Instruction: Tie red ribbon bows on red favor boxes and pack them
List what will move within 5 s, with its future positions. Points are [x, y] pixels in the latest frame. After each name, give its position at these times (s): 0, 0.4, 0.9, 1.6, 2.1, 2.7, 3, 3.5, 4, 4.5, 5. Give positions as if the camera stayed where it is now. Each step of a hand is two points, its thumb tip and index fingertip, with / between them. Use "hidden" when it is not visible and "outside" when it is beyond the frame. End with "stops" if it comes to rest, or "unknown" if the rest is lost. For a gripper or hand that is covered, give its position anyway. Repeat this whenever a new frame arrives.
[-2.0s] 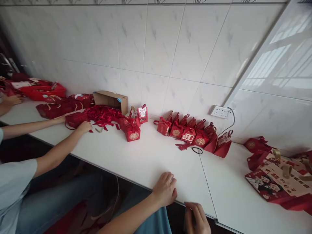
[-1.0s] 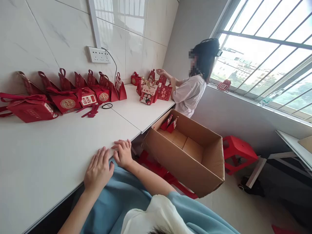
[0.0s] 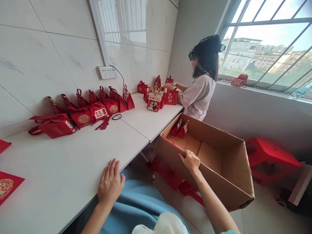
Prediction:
red favor box with gold emblem: [8, 187] [8, 187] [8, 187] outside [105, 169] [99, 170] [99, 169] [85, 171] [73, 177] [100, 170] [100, 170]
red satin ribbon: outside outside outside [9, 176] [107, 161] [102, 164] [100, 161] [92, 162] [85, 163] [114, 163] [113, 169]
large open cardboard box: [205, 159] [145, 142] stops
left hand: [119, 173]/[118, 159] [121, 170]/[119, 162] outside outside [74, 165]/[83, 167] [79, 176]/[80, 189] [7, 219]/outside outside outside [91, 164]/[95, 165] [88, 165]/[93, 166]
right hand: [179, 152]/[184, 154] [166, 151]/[167, 150] [111, 155]/[112, 151] [113, 155]/[114, 151] [112, 150]/[113, 151] [100, 148]/[108, 153] [129, 125]/[134, 130] [99, 115]/[108, 119] [58, 99]/[72, 118] [100, 158]/[97, 163] [100, 159]/[99, 163]

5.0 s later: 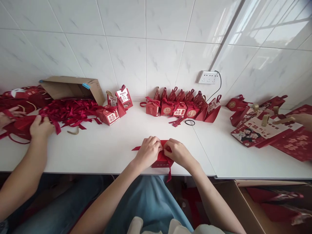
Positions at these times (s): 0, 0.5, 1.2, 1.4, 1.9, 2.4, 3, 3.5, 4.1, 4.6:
red favor box with gold emblem: [162, 157] [162, 157] [163, 156] [163, 156] [162, 155] [159, 156] [153, 154] [149, 132] [151, 125] [154, 133]
red satin ribbon: [168, 162] [165, 163] [165, 161] [165, 161] [161, 153] [150, 136] [144, 133] [157, 117] [164, 118] [165, 138]
left hand: [160, 147]/[161, 150] [160, 149]/[160, 151] [157, 148]/[159, 149] [160, 149]/[161, 150] [153, 144]/[156, 145] [134, 131]/[136, 134] [135, 111]/[142, 114] [148, 100]/[145, 107] [143, 103]/[136, 107] [148, 125]/[140, 131]
right hand: [167, 149]/[166, 152] [166, 150]/[165, 152] [167, 147]/[170, 150] [168, 147]/[170, 149] [163, 145]/[170, 150] [168, 138]/[171, 143] [159, 119]/[158, 125] [159, 102]/[159, 109] [178, 108]/[177, 112] [162, 128]/[165, 129]

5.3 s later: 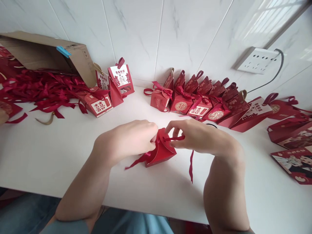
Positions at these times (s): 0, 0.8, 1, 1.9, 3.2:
red satin ribbon: [172, 139] [168, 139] [173, 137] [177, 138] [180, 161]
left hand: [146, 143]/[143, 145] [136, 130]/[134, 136] [146, 139]/[135, 142] [145, 140]/[140, 144] [145, 136]/[138, 140]
right hand: [175, 140]/[168, 138] [179, 134]/[183, 145] [188, 134]/[190, 145] [192, 131]/[191, 132] [186, 136]/[181, 141]

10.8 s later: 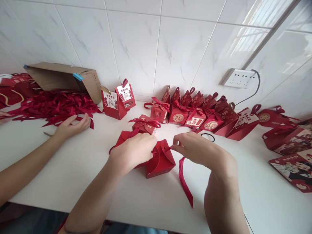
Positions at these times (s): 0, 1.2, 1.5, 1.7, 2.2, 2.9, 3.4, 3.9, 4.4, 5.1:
red satin ribbon: [182, 171] [187, 172] [183, 172] [182, 172] [189, 171] [181, 170] [188, 169] [180, 163] [185, 162] [180, 165]
left hand: [148, 152]/[148, 156] [143, 150]/[140, 155] [143, 149]/[138, 152] [141, 150]/[137, 153] [140, 152]/[136, 155] [143, 152]/[141, 151] [145, 152]/[144, 155] [150, 150]/[145, 152] [149, 150]/[145, 152] [144, 146]/[131, 148]
right hand: [175, 145]/[180, 154] [176, 147]/[183, 155] [176, 144]/[186, 153] [177, 146]/[186, 153] [181, 146]/[180, 155] [181, 143]/[179, 150] [178, 142]/[178, 149] [178, 140]/[178, 146] [179, 144]/[179, 149] [175, 147]/[177, 154]

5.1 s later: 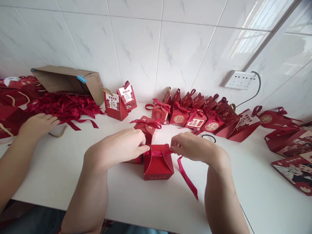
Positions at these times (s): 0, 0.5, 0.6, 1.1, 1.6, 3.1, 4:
red favor box with gold emblem: [158, 163] [159, 163] [159, 163] [157, 163] [158, 164] [151, 170] [153, 169]
red satin ribbon: [180, 166] [180, 167] [181, 167] [175, 165] [175, 170] [178, 150] [182, 151]
left hand: [145, 147]/[133, 148] [149, 137]/[135, 143] [149, 137]/[134, 142] [146, 134]/[131, 141] [164, 150]/[155, 155] [164, 157]/[157, 163] [162, 156]/[155, 161]
right hand: [175, 147]/[178, 154] [174, 152]/[172, 155] [176, 152]/[174, 154] [169, 154]/[172, 155] [176, 154]/[178, 156] [200, 144]/[192, 144] [196, 140]/[192, 147]

